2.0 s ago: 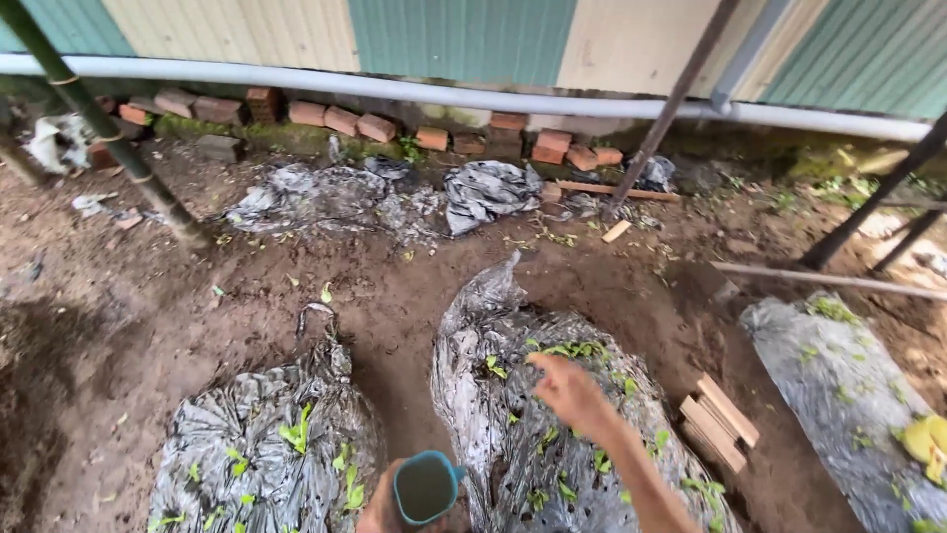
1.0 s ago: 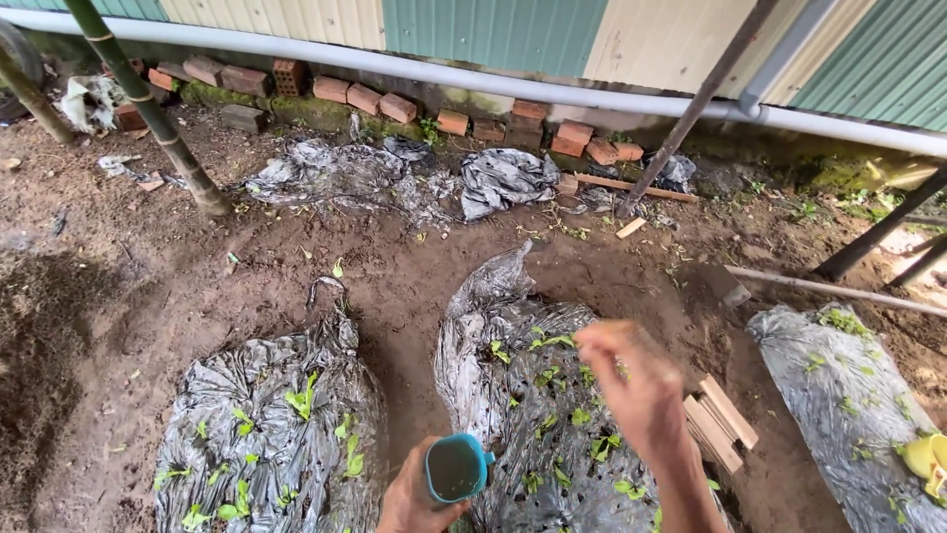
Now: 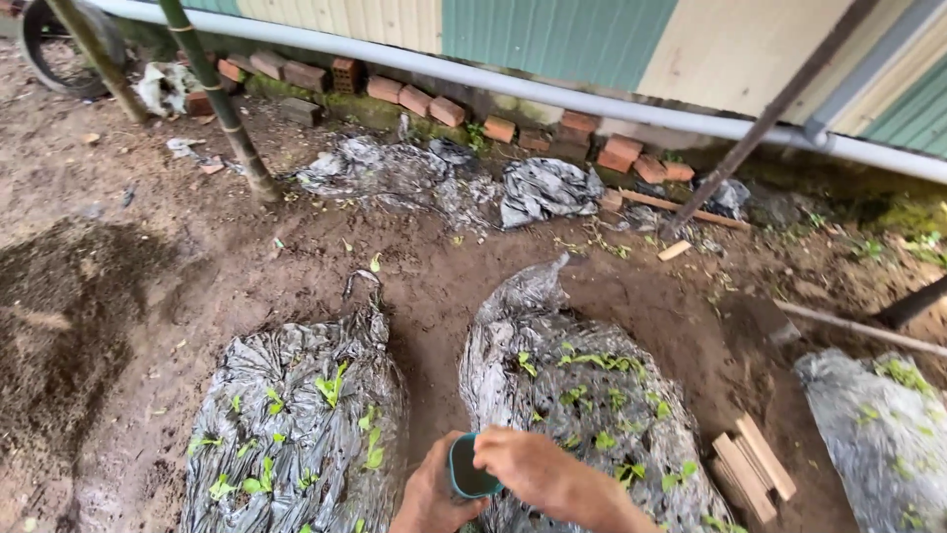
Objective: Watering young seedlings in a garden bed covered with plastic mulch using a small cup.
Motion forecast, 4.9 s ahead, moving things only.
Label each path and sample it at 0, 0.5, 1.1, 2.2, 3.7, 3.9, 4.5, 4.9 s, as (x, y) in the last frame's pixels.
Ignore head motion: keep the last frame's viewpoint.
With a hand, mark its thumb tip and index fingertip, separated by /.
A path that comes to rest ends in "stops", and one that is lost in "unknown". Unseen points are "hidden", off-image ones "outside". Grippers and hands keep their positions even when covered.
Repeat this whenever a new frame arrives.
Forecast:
small cup with blue rim: (473, 466) (486, 468) (502, 481) (477, 461) outside outside outside outside
left hand: (482, 502)/(462, 435) (495, 499)/(476, 436) (509, 518)/(493, 441) (489, 490)/(461, 433) outside outside outside outside
right hand: (484, 474)/(481, 479) (499, 483)/(475, 470) (716, 385)/(710, 378) (493, 457)/(470, 451) (240, 365)/(235, 371) (153, 300)/(141, 303) (220, 504)/(208, 512) outside

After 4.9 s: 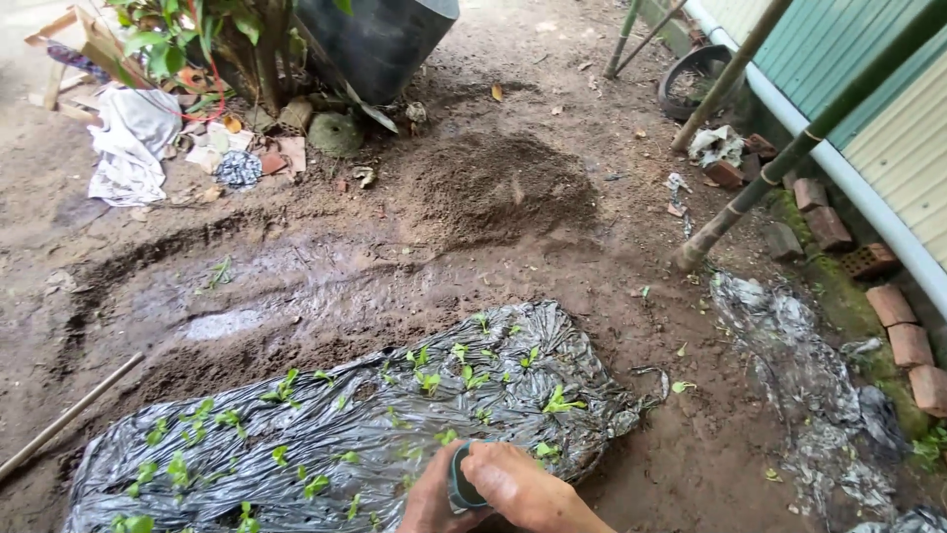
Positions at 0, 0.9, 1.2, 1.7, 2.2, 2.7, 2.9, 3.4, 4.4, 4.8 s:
small cup with blue rim: (469, 477) (424, 469) (422, 463) (430, 472) (445, 485) (428, 485) (421, 482) (395, 481) (389, 476) (383, 475)
left hand: (491, 507)/(472, 446) (437, 505)/(411, 434) (442, 492)/(403, 431) (455, 500)/(435, 447) (455, 522)/(428, 455) (443, 515)/(414, 454) (435, 515)/(407, 452) (415, 511)/(377, 447) (408, 502)/(380, 451) (403, 507)/(364, 449)
right hand: outside/(472, 471) (558, 302)/(552, 300) (553, 312)/(548, 323) (427, 479)/(428, 494) (438, 517)/(449, 531) (454, 418)/(446, 410) (478, 348)/(472, 346) (521, 342)/(512, 323) (365, 481)/(373, 504) (444, 339)/(436, 343)

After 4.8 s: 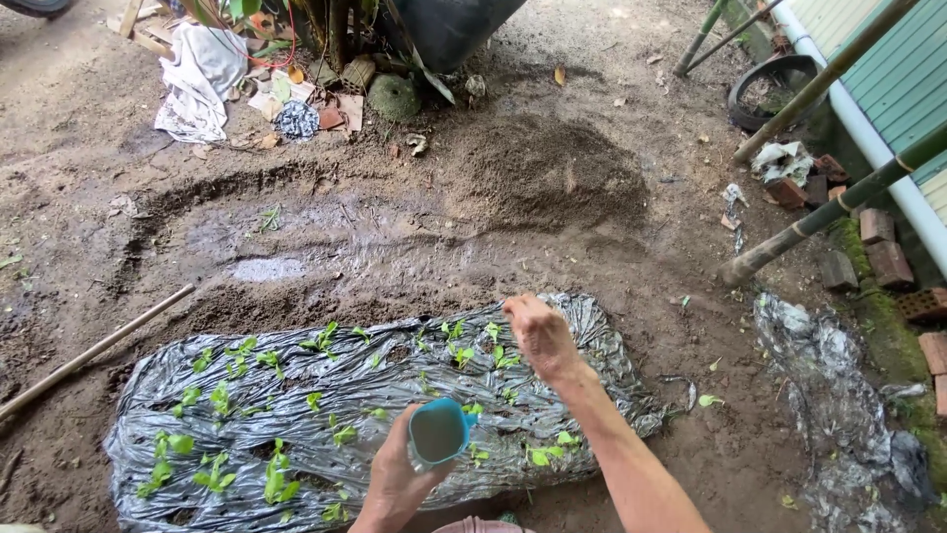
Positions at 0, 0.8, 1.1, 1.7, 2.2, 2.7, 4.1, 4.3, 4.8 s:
small cup with blue rim: (436, 434) (429, 443) (428, 443) (419, 446) (397, 450) (399, 452) (328, 465) (323, 466) (316, 465)
left hand: (453, 466)/(421, 406) (446, 472)/(416, 417) (448, 470)/(421, 419) (438, 473)/(405, 418) (419, 474)/(383, 424) (417, 479)/(384, 426) (356, 492)/(316, 439) (348, 488)/(308, 441) (342, 487)/(312, 441)
right hand: (517, 313)/(508, 316) (474, 370)/(464, 346) (436, 462)/(431, 458) (442, 377)/(441, 379) (514, 267)/(509, 259) (411, 411)/(402, 417) (422, 290)/(416, 284) (378, 349)/(364, 334) (322, 476)/(318, 477)

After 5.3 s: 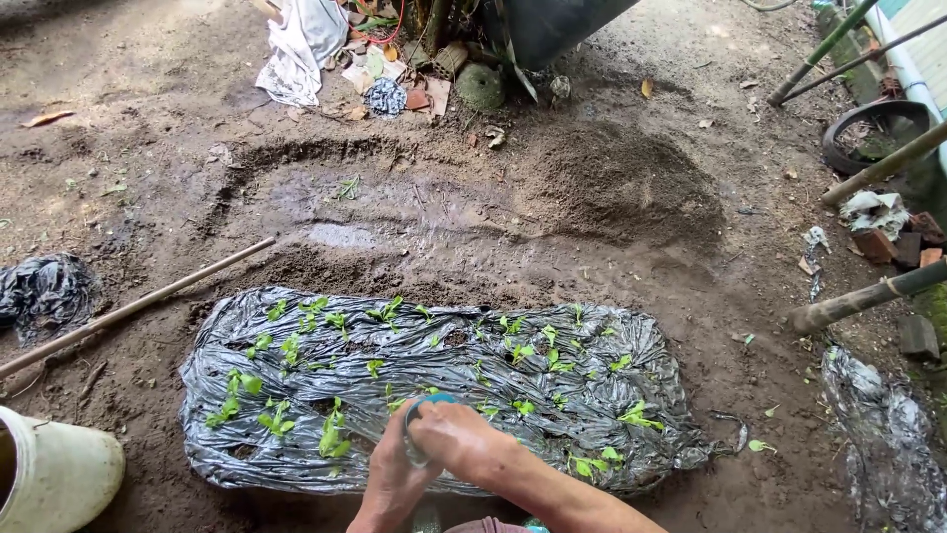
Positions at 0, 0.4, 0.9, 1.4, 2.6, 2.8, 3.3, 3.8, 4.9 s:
small cup with blue rim: (425, 428) (396, 424) (359, 433) (373, 444) (403, 423) (396, 421) (427, 423) (465, 434) (549, 437)
left hand: (449, 448)/(419, 400) (420, 450)/(378, 399) (384, 454)/(339, 410) (402, 464)/(361, 416) (422, 450)/(387, 397) (418, 447)/(385, 397) (443, 453)/(413, 395) (482, 478)/(465, 408) (560, 470)/(540, 407)
right hand: (429, 453)/(426, 441) (437, 330)/(436, 325) (447, 301)/(404, 294) (390, 455)/(385, 440) (546, 345)/(533, 335) (660, 335)/(658, 329) (528, 387)/(524, 349) (470, 453)/(470, 452) (767, 308)/(764, 304)

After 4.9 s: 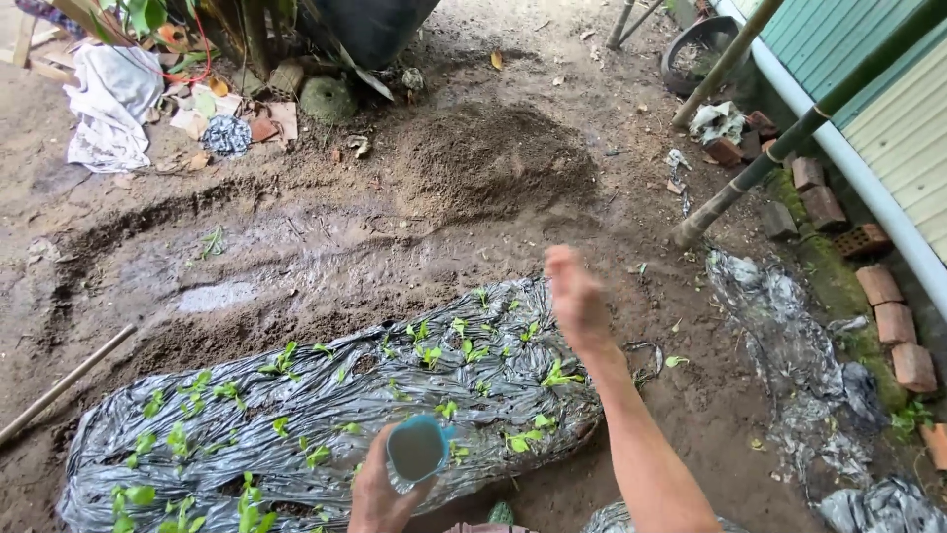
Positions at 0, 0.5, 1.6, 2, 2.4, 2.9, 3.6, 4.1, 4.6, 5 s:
small cup with blue rim: (416, 450) (432, 453) (502, 440) (490, 446) (489, 440) (490, 442) (510, 442) (509, 442) (497, 451) (486, 461)
left hand: (434, 479)/(399, 423) (460, 478)/(425, 424) (518, 467)/(483, 410) (511, 473)/(471, 418) (508, 465)/(472, 412) (522, 462)/(481, 414) (532, 466)/(491, 415) (525, 470)/(490, 417) (519, 474)/(479, 425) (522, 475)/(486, 432)
right hand: (550, 262)/(547, 259) (451, 461)/(448, 461) (543, 418)/(528, 422) (591, 282)/(587, 278) (607, 324)/(598, 318) (515, 431)/(513, 443) (559, 409)/(544, 415) (625, 312)/(622, 309) (567, 359)/(556, 330) (505, 466)/(506, 466)

